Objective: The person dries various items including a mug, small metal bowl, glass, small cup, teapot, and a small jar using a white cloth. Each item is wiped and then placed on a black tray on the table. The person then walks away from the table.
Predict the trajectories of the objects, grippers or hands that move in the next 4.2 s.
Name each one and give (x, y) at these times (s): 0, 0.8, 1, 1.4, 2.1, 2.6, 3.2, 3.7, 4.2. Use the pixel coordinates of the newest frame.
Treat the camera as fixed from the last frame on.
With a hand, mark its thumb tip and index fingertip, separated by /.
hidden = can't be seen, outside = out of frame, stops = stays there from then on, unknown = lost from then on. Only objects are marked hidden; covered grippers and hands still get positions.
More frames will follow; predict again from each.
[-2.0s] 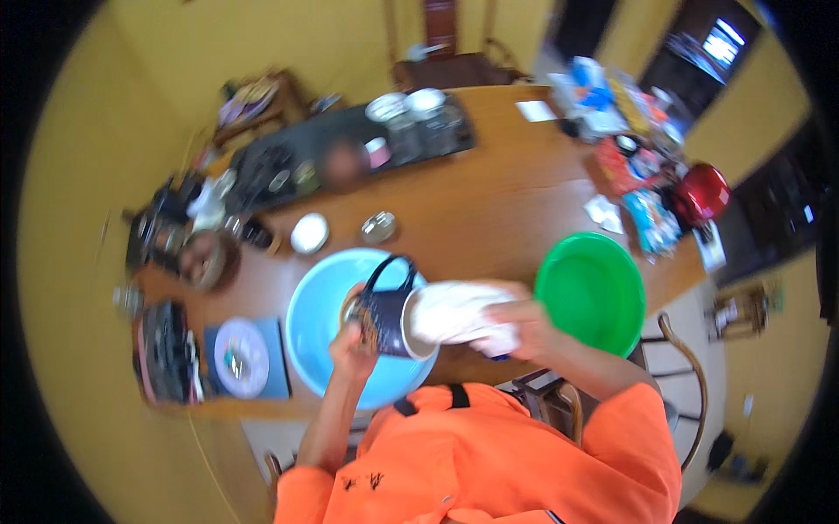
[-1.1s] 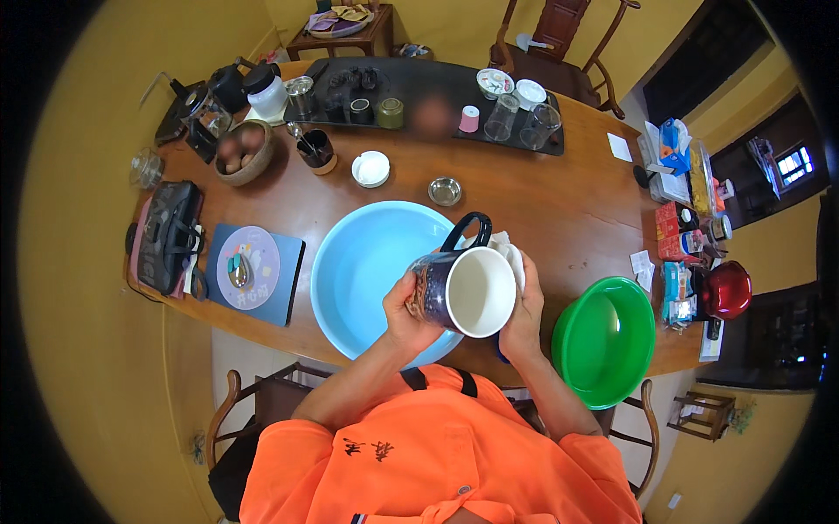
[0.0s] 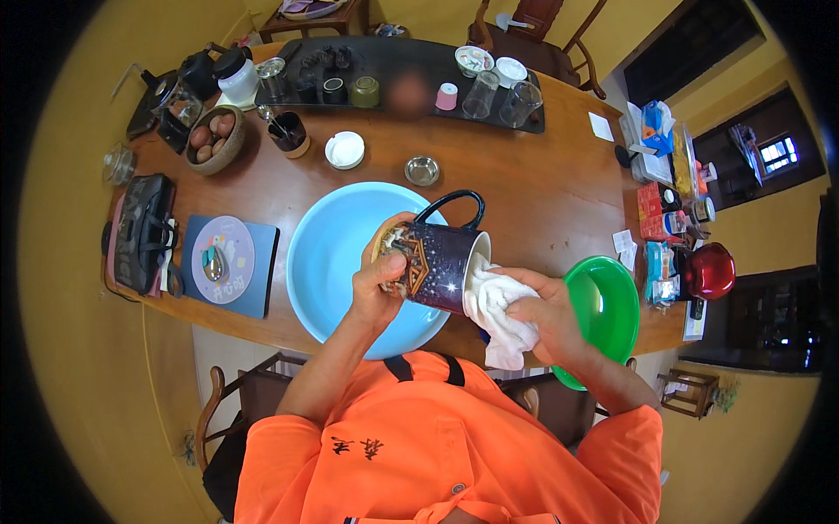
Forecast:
dark blue patterned mug: (437, 266) (458, 277) (429, 271) (364, 269) (359, 271) (357, 278) (366, 283) (363, 282) (376, 279)
white cloth: (501, 312) (531, 230) (518, 218) (497, 204) (412, 262) (412, 258) (400, 277) (402, 283) (407, 306)
left hand: (398, 256)/(415, 219) (393, 252)/(439, 243) (359, 249)/(417, 234) (314, 264)/(363, 243) (361, 277)/(338, 248) (354, 264)/(342, 255) (351, 257)/(351, 250) (362, 253)/(360, 254) (370, 275)/(362, 244)
right hand: (506, 316)/(483, 280) (553, 241)/(544, 218) (551, 235)/(539, 215) (555, 209)/(534, 191) (427, 288)/(413, 278) (402, 273)/(400, 251) (387, 270)/(382, 266) (368, 300)/(365, 290) (385, 257)/(377, 260)

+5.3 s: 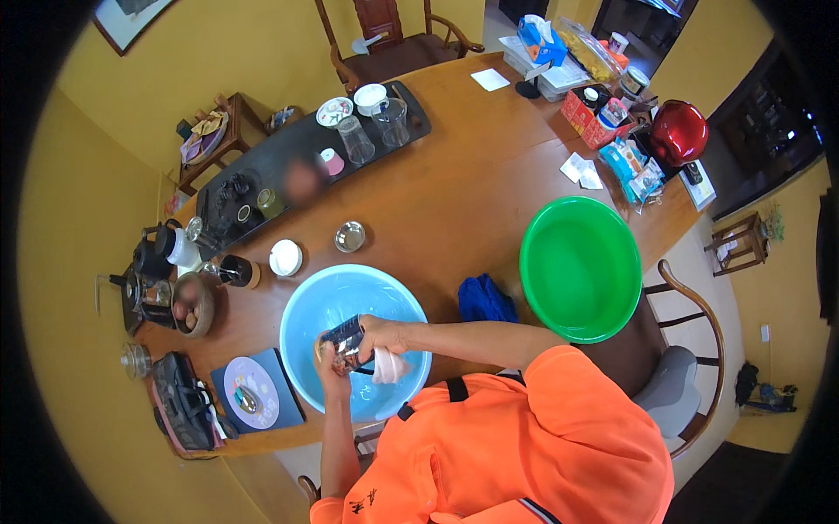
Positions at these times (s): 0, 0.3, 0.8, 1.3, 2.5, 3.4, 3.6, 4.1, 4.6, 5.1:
dark blue patterned mug: (346, 343) (348, 354) (344, 353) (355, 364) (341, 345) (347, 353) (341, 351) (322, 348) (339, 355) (339, 350)
white cloth: (388, 365) (365, 338) (386, 374) (367, 346) (380, 371) (371, 333) (372, 326) (375, 322) (375, 331) (375, 331)
left hand: (325, 344)/(329, 332) (316, 339)/(340, 335) (309, 352)/(320, 331) (326, 347)/(345, 344) (331, 351)/(316, 329) (326, 338)/(328, 334) (326, 337)/(322, 330) (307, 343)/(293, 332) (301, 359)/(331, 335) (319, 351)/(351, 332)
right hand: (359, 362)/(343, 348) (381, 394)/(363, 378) (370, 368)/(350, 357) (387, 376)/(371, 375) (357, 360)/(342, 347) (387, 366)/(370, 369) (379, 360)/(363, 364) (381, 340)/(375, 337) (396, 317)/(384, 311) (399, 323)/(390, 323)

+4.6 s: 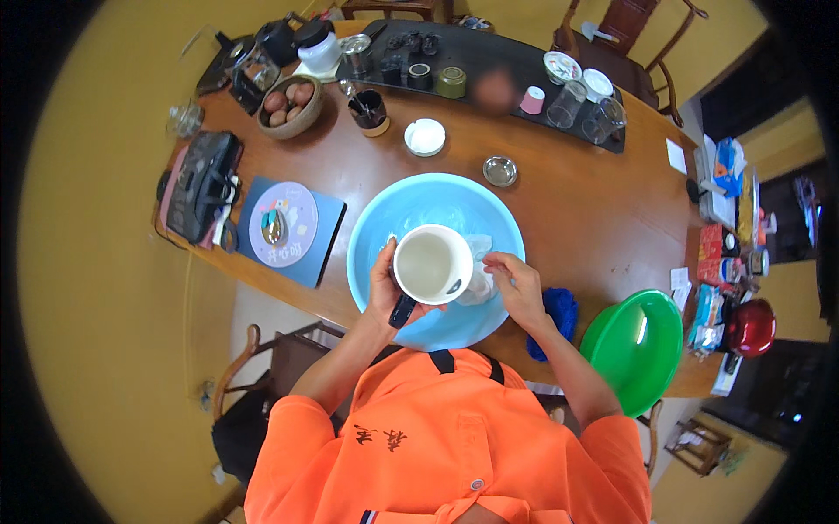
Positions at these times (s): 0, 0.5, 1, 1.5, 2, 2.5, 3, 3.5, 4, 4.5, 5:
dark blue patterned mug: (431, 266) (427, 265) (427, 266) (451, 281) (451, 259) (465, 257) (475, 254) (581, 205) (592, 198) stops
left hand: (390, 240)/(438, 242) (422, 249)/(476, 259) (442, 287)/(456, 237) (442, 297)/(465, 253) (438, 265)/(408, 209) (452, 252)/(419, 226) (418, 216)/(450, 213) (467, 282)/(475, 281) (441, 285)/(449, 285) (440, 287)/(445, 284) (460, 289)/(465, 279)
right hand: (497, 272)/(490, 258) (504, 282)/(493, 273) (484, 305)/(475, 294) (473, 312)/(465, 299) (468, 319)/(464, 307) (446, 309)/(454, 306) (489, 296)/(483, 298) (581, 234)/(573, 236) (584, 221)/(581, 222) (592, 237)/(604, 230) (557, 292)/(563, 279)

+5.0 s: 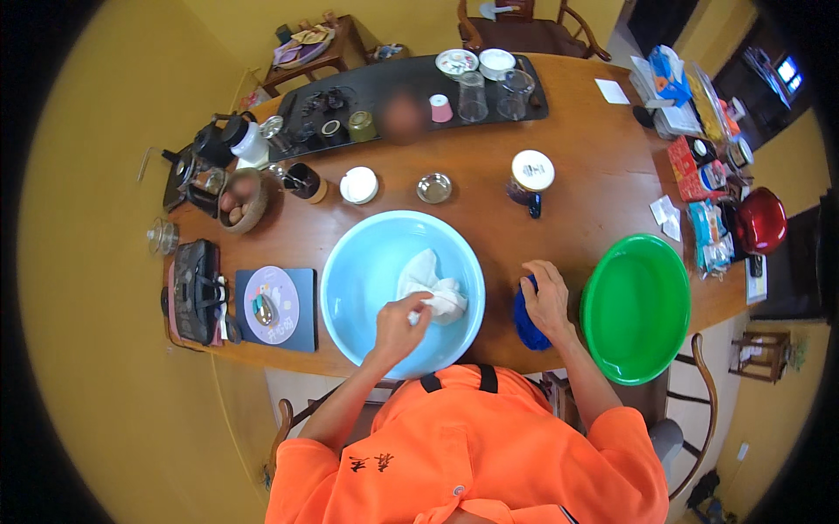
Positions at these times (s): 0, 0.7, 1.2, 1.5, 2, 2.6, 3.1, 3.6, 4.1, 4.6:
white cloth: (431, 287) (431, 287) (431, 287) (431, 289) (401, 303) (406, 303) (395, 316) (406, 308) (410, 301) (398, 318)
left hand: (427, 313)/(430, 302) (421, 303)/(424, 297) (424, 309)/(415, 289) (435, 315)/(437, 301) (375, 307)/(376, 289) (394, 314)/(406, 301) (367, 293)/(407, 268) (417, 287)/(418, 279) (420, 279)/(414, 258) (400, 288)/(406, 285)
right hand: (526, 280)/(528, 266) (458, 192)/(469, 186) (459, 185)/(462, 174) (430, 248)/(425, 236) (410, 257)/(396, 284) (427, 276)/(396, 296) (403, 310)/(385, 311) (401, 324)/(404, 317) (406, 312)/(408, 312) (413, 307)/(398, 322)

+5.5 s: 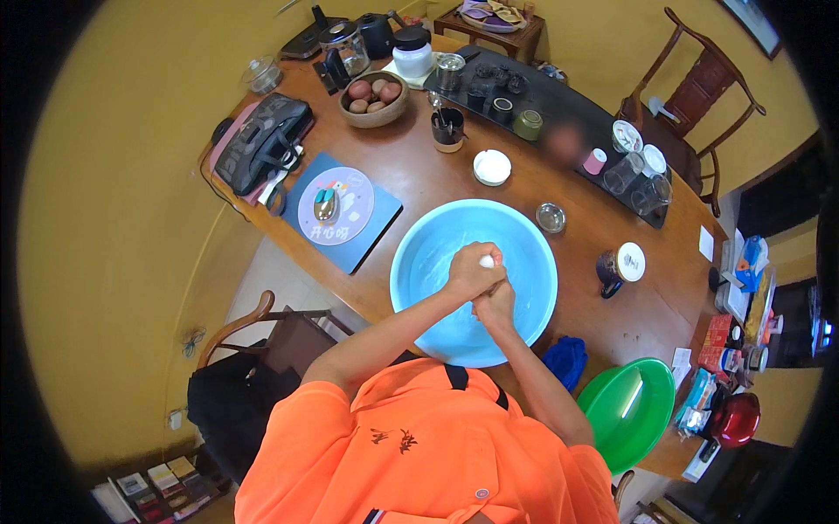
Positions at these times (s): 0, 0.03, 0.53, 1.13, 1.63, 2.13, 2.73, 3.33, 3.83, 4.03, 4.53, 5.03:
white cloth: (488, 263) (485, 263) (497, 294) (512, 325) (589, 283) (525, 280) (512, 277) (528, 304) (562, 301) (506, 312) (547, 288) (580, 319)
small metal bowl: (551, 217) (551, 217) (551, 217) (547, 224) (534, 229) (504, 266) (508, 247) (486, 258) (506, 286) (504, 282) (500, 273) (514, 296)
left hand: (504, 270)/(496, 263) (504, 269)/(495, 261) (508, 248)/(513, 270) (539, 220)/(535, 206) (529, 215)/(537, 216) (501, 237)/(521, 246) (500, 235)/(514, 240) (478, 227)/(500, 239) (496, 245)/(523, 266) (518, 261)/(521, 274) (487, 242)/(509, 250) (501, 257)/(534, 271)
right hand: (467, 285)/(480, 276) (466, 286)/(481, 276) (510, 285)/(480, 287) (513, 335)/(509, 311) (587, 301)/(597, 272) (533, 293)/(537, 271) (515, 259)/(503, 255) (537, 305)/(530, 287) (555, 318)/(567, 283) (524, 304)/(516, 283) (566, 285)/(552, 270) (591, 320)/(586, 297)

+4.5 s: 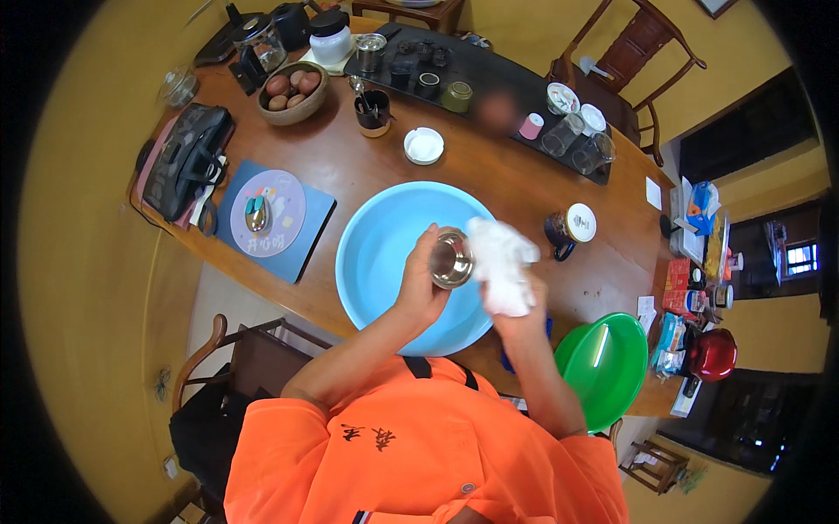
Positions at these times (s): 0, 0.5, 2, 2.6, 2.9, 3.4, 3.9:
white cloth: (501, 265) (541, 291) (505, 299) (475, 318) (455, 328) (448, 323) (445, 322)
small metal bowl: (450, 258) (468, 282) (460, 270) (387, 59) (394, 59) (399, 64) (415, 58)
left hand: (430, 229)/(454, 233) (448, 244)/(486, 253) (448, 262)/(462, 272) (375, 65)/(377, 58) (381, 60)/(384, 61) (384, 62)/(382, 61) (419, 56)/(418, 51)
right hand: (520, 258)/(502, 245) (553, 291)/(542, 267) (515, 292)/(500, 278) (473, 316)/(470, 305) (451, 327)/(451, 317) (444, 322)/(444, 315) (453, 317)/(445, 308)

